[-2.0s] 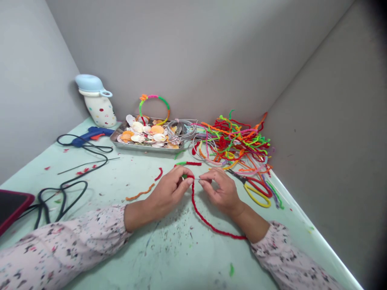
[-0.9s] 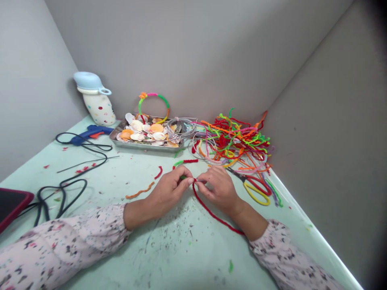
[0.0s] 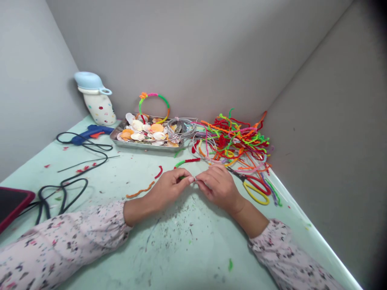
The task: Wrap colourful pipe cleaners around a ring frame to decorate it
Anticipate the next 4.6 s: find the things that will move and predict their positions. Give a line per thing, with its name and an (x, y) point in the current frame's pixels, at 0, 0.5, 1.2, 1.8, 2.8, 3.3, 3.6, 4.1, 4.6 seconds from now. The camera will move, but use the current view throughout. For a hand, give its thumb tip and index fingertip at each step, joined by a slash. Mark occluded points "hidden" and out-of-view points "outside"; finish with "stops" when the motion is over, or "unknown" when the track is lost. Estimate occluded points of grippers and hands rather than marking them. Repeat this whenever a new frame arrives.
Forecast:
long red pipe cleaner: (200, 184) (200, 184) (196, 176) (210, 168) (212, 162) (212, 163) (209, 164) (209, 166) (211, 157)
left hand: (194, 178)/(192, 185) (193, 179)/(191, 188) (193, 179)/(192, 186) (197, 185)/(190, 195) (194, 179)/(193, 185) (194, 180)/(194, 182) (193, 180)/(193, 183) (194, 181)/(194, 182) (194, 186)/(194, 189)
right hand: (199, 182)/(196, 181) (199, 182)/(197, 182) (200, 182)/(197, 181) (202, 180)/(194, 180) (202, 182)/(197, 178) (201, 182)/(196, 180) (200, 183)/(194, 178) (200, 183)/(193, 175) (197, 187)/(191, 171)

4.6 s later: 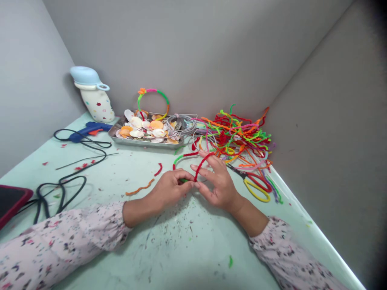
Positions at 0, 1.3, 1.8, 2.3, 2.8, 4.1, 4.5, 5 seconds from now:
long red pipe cleaner: (211, 154) (226, 180) (226, 187) (225, 193) (224, 197) (224, 204) stops
left hand: (194, 184)/(194, 187) (193, 180)/(194, 180) (192, 177)/(193, 181) (192, 176)/(192, 180) (192, 175)/(191, 179) (191, 172)/(187, 178) (192, 172)/(187, 178) (192, 173)/(190, 178)
right hand: (197, 184)/(191, 168) (200, 179)/(197, 180) (200, 182)/(195, 180) (199, 184)/(193, 182) (199, 184)/(192, 182) (196, 182)/(189, 182) (199, 178)/(194, 173) (199, 175)/(196, 173)

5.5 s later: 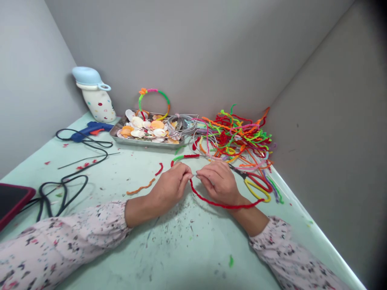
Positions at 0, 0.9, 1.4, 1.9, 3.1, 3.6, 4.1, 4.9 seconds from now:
long red pipe cleaner: (223, 205) (226, 207) (226, 208) (224, 207) (202, 171) (201, 171) (205, 162) (206, 157)
left hand: (190, 174)/(191, 179) (191, 175)/(192, 178) (190, 176)/(192, 178) (187, 173)/(193, 174) (194, 180)/(195, 179) stops
right hand: (200, 177)/(198, 174) (201, 178)/(198, 175) (201, 178)/(199, 175) (203, 176)/(200, 174) (201, 178)/(199, 179) (200, 179)/(198, 179) (201, 180)/(194, 169) (203, 178)/(196, 163)

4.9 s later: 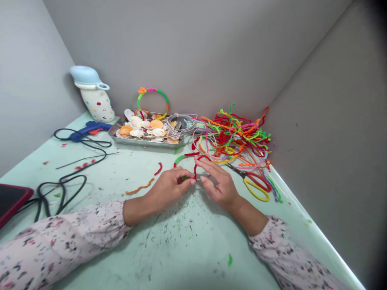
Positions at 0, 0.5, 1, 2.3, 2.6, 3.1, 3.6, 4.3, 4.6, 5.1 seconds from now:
long red pipe cleaner: (205, 157) (210, 158) (214, 160) (222, 179) (222, 160) (222, 191) (222, 189) (216, 195) (213, 208) (208, 221)
left hand: (194, 181)/(195, 184) (194, 186)/(197, 189) (197, 188)/(197, 192) (191, 178)/(192, 181) (193, 179)/(193, 177) (192, 178)/(194, 177) (190, 178)/(193, 179) (192, 177)/(195, 182) stops
right hand: (203, 178)/(195, 162) (204, 173)/(197, 164) (207, 171)/(201, 166) (197, 179)/(194, 175) (199, 177)/(195, 173) (198, 178)/(195, 174) (199, 177)/(195, 175) (199, 179)/(195, 177) (200, 179)/(196, 178) (202, 179)/(193, 179)

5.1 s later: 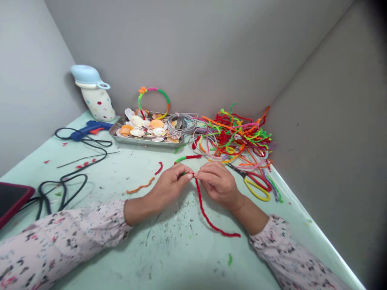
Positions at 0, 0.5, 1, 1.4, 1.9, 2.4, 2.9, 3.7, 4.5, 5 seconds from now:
long red pipe cleaner: (208, 220) (208, 218) (205, 215) (203, 215) (203, 213) (204, 214) (203, 216) (199, 173) (215, 161) (213, 163)
left hand: (193, 175)/(195, 180) (194, 173)/(191, 181) (195, 171)/(188, 180) (194, 172)/(192, 180) (193, 172)/(192, 177) (192, 171)/(195, 171) (194, 174)/(194, 177) (194, 173)/(192, 178) stops
right hand: (203, 179)/(193, 178) (203, 179)/(195, 179) (203, 177)/(199, 176) (203, 177)/(199, 175) (202, 176)/(200, 175) (204, 175)/(202, 174) (197, 182)/(197, 178) (200, 178)/(195, 177) (199, 179)/(197, 177) (201, 178)/(199, 180)

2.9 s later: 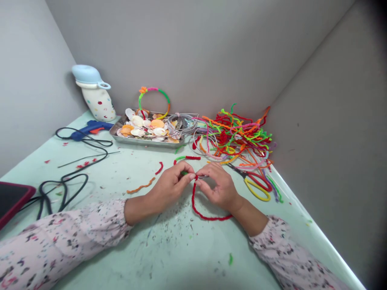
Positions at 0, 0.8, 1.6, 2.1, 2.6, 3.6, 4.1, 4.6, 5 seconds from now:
long red pipe cleaner: (203, 217) (199, 173) (215, 162) (213, 164) (211, 159) (209, 158) (209, 157) (209, 159) (212, 157)
right hand: (197, 182)/(197, 178) (200, 178)/(195, 177) (200, 180)/(197, 178) (201, 179)/(199, 181) (203, 177)/(201, 175) (201, 176)/(199, 175) (201, 175)/(199, 175) (200, 177)/(198, 174) (197, 180)/(195, 163)

